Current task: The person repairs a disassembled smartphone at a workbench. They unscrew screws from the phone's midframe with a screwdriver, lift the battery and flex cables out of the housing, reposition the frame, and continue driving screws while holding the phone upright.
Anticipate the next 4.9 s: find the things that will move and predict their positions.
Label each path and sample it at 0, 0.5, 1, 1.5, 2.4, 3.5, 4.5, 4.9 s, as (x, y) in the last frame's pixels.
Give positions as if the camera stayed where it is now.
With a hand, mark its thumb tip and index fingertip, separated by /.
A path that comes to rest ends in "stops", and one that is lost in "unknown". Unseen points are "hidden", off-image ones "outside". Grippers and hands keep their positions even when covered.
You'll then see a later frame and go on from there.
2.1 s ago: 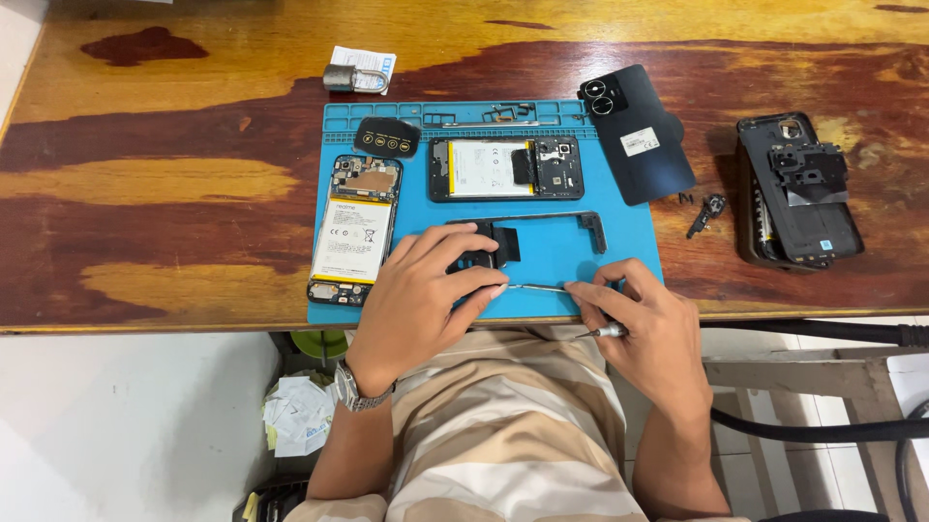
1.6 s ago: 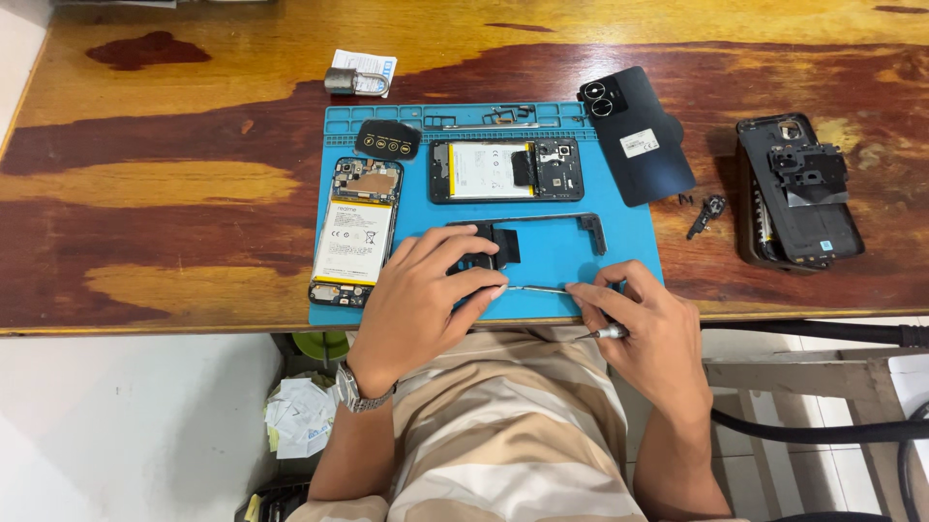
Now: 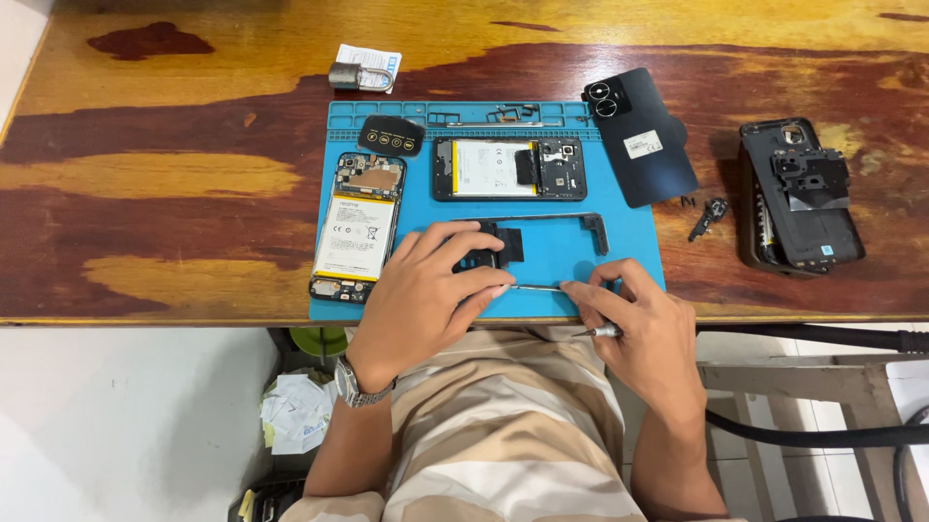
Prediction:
silver precision screwdriver: (608, 331) (608, 325) (642, 311) (641, 312) (635, 317) stops
right hand: (601, 323)/(568, 288) (580, 303)/(571, 278) (597, 291)/(627, 261) (594, 290)/(617, 257) (591, 289)/(601, 277) (593, 292)/(601, 280) stops

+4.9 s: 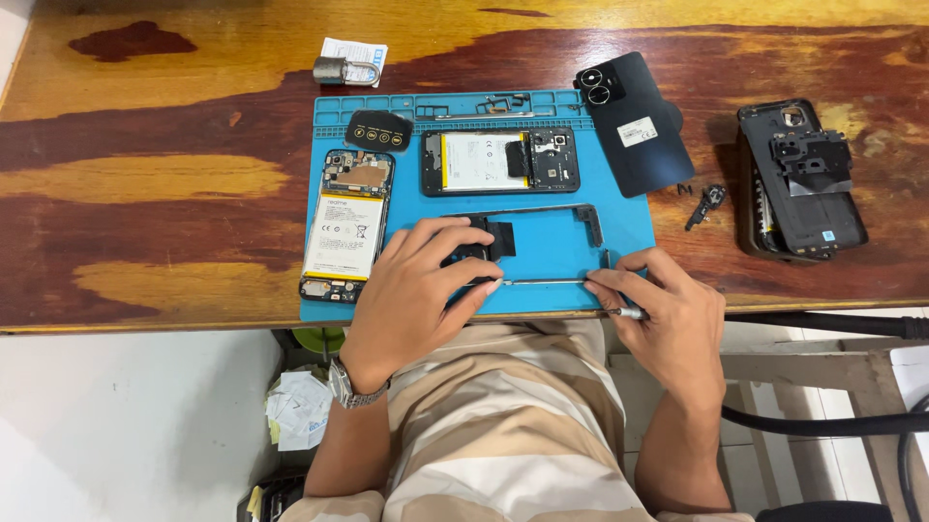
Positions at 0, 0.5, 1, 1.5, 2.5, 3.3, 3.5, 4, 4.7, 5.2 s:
silver precision screwdriver: (631, 312) (631, 311) (630, 312) (630, 311) (630, 313) (630, 312) (631, 311) (643, 311) (652, 307) (651, 308)
left hand: (490, 289)/(491, 277) (491, 289)/(492, 278) (490, 289)/(491, 278) (491, 289)/(492, 280) (492, 291)/(493, 280) (490, 290)/(491, 281) (493, 292)/(490, 274) outside/(551, 494) outside/(598, 494) outside/(578, 494)
right hand: (593, 288)/(597, 273) (592, 287)/(596, 272) (594, 288)/(593, 271) (591, 286)/(593, 268) (589, 286)/(592, 268) (587, 284)/(592, 269) (586, 282)/(594, 265) (591, 280)/(609, 252) (596, 286)/(625, 259) (596, 283)/(623, 257)

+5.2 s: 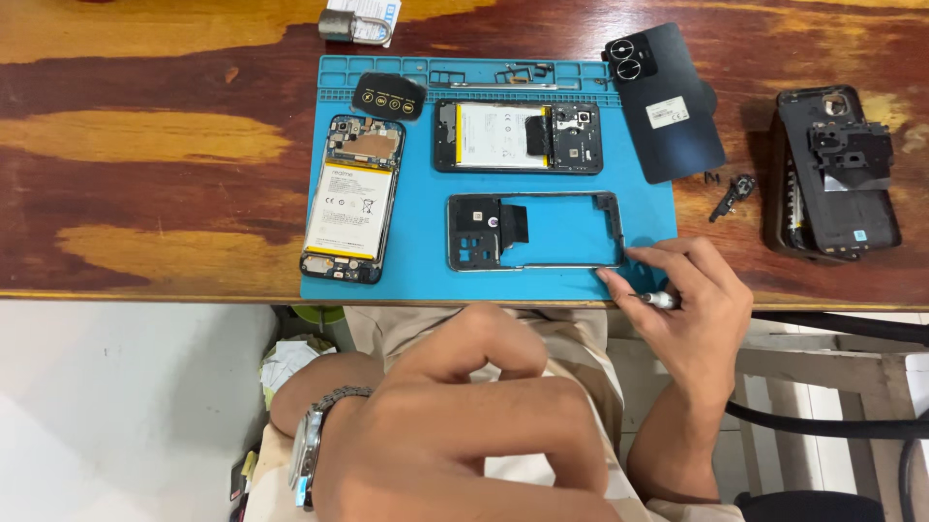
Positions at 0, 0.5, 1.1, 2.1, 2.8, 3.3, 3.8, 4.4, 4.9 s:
left hand: outside/(597, 505) (535, 306)/(521, 271) (509, 274)/(504, 261) (508, 270)/(506, 262) unknown
right hand: (606, 271)/(637, 246) (600, 276)/(616, 249) (606, 275)/(608, 258) (607, 274)/(610, 259) (601, 273)/(605, 258) (600, 272)/(608, 259) (599, 270)/(609, 258) (601, 269)/(615, 252) (585, 276)/(629, 226)

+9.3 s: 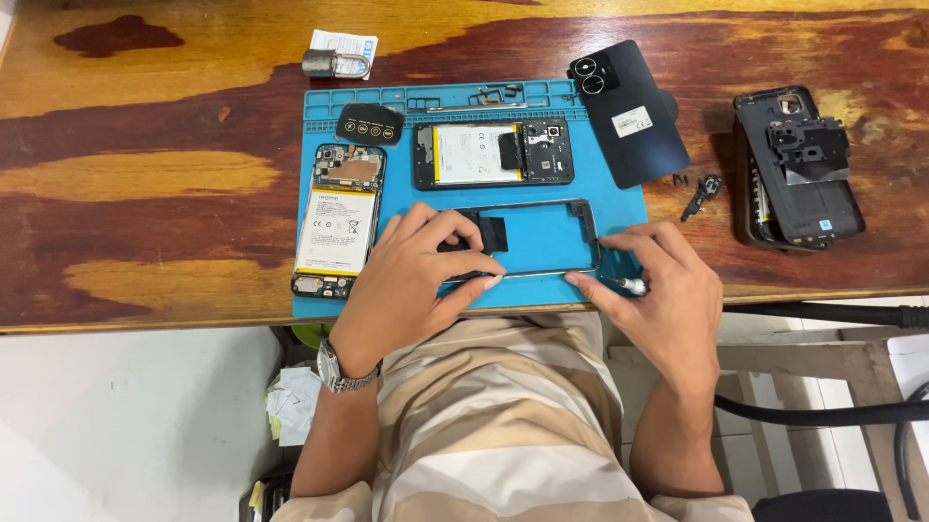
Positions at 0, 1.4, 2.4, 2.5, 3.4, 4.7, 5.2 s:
silver precision screwdriver: (634, 286) (633, 295) (685, 217) (676, 166) (528, 49) (517, 112) (511, 114)
opened black phone with white battery and black board cover: (493, 154) (493, 154) (493, 154) (493, 154) (493, 161) (384, 59) (391, 57)
left hand: (492, 286)/(496, 276) (392, 239)/(317, 198) (481, 172)/(456, 100) (514, 166)/(490, 107) (509, 201)/(485, 118) (390, 3)/(428, 7) (416, 29)/(433, 19)
right hand: (569, 277)/(607, 240) (575, 279)/(610, 249) (661, 226)/(647, 193) (658, 179)/(643, 138) (513, 56)/(521, 40) (491, 124)/(515, 111) (483, 126)/(505, 115)

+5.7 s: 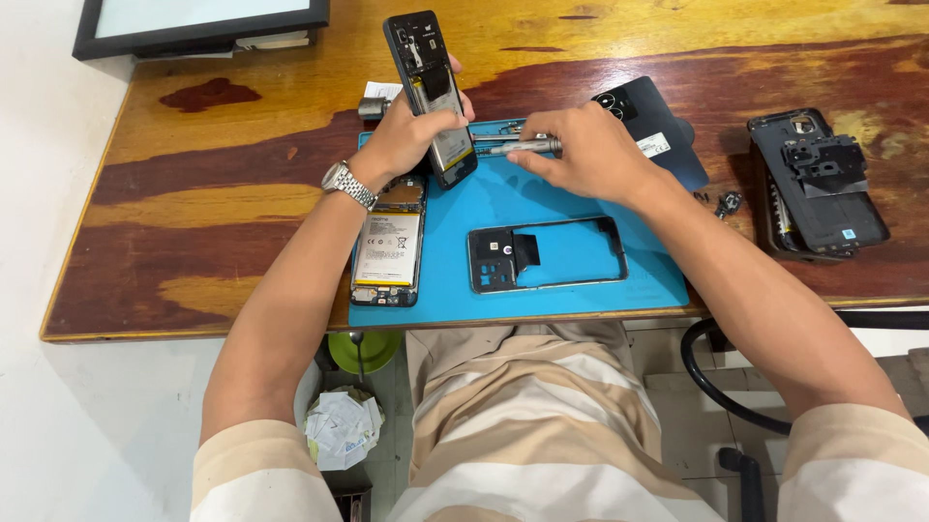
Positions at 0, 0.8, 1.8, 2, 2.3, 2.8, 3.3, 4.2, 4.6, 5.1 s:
silver precision screwdriver: (533, 146) (528, 148) (530, 150) (532, 157) (529, 145) (515, 154) (502, 163) (533, 163) (551, 148) (546, 153)
opened black phone with white battery and black board cover: (431, 101) (434, 101) (436, 100) (435, 100) (436, 98) (450, 109) (452, 108) (446, 108) (445, 111) (439, 109)
left hand: (461, 116)/(464, 65) (462, 123)/(468, 62) (461, 122)/(468, 65) (461, 123)/(468, 65) (462, 118)/(471, 63) (473, 121)/(487, 71) (475, 120)/(490, 67) (466, 129)/(489, 69) (463, 126)/(483, 75) (456, 115)/(477, 76)
right hand: (512, 159)/(525, 146) (516, 173)/(526, 126) (520, 167)/(530, 136) (524, 174)/(529, 148) (531, 160)/(541, 144) (509, 173)/(511, 156) (503, 176)/(505, 156) (539, 182)/(533, 159) (546, 163)/(540, 144) (534, 169)/(532, 158)

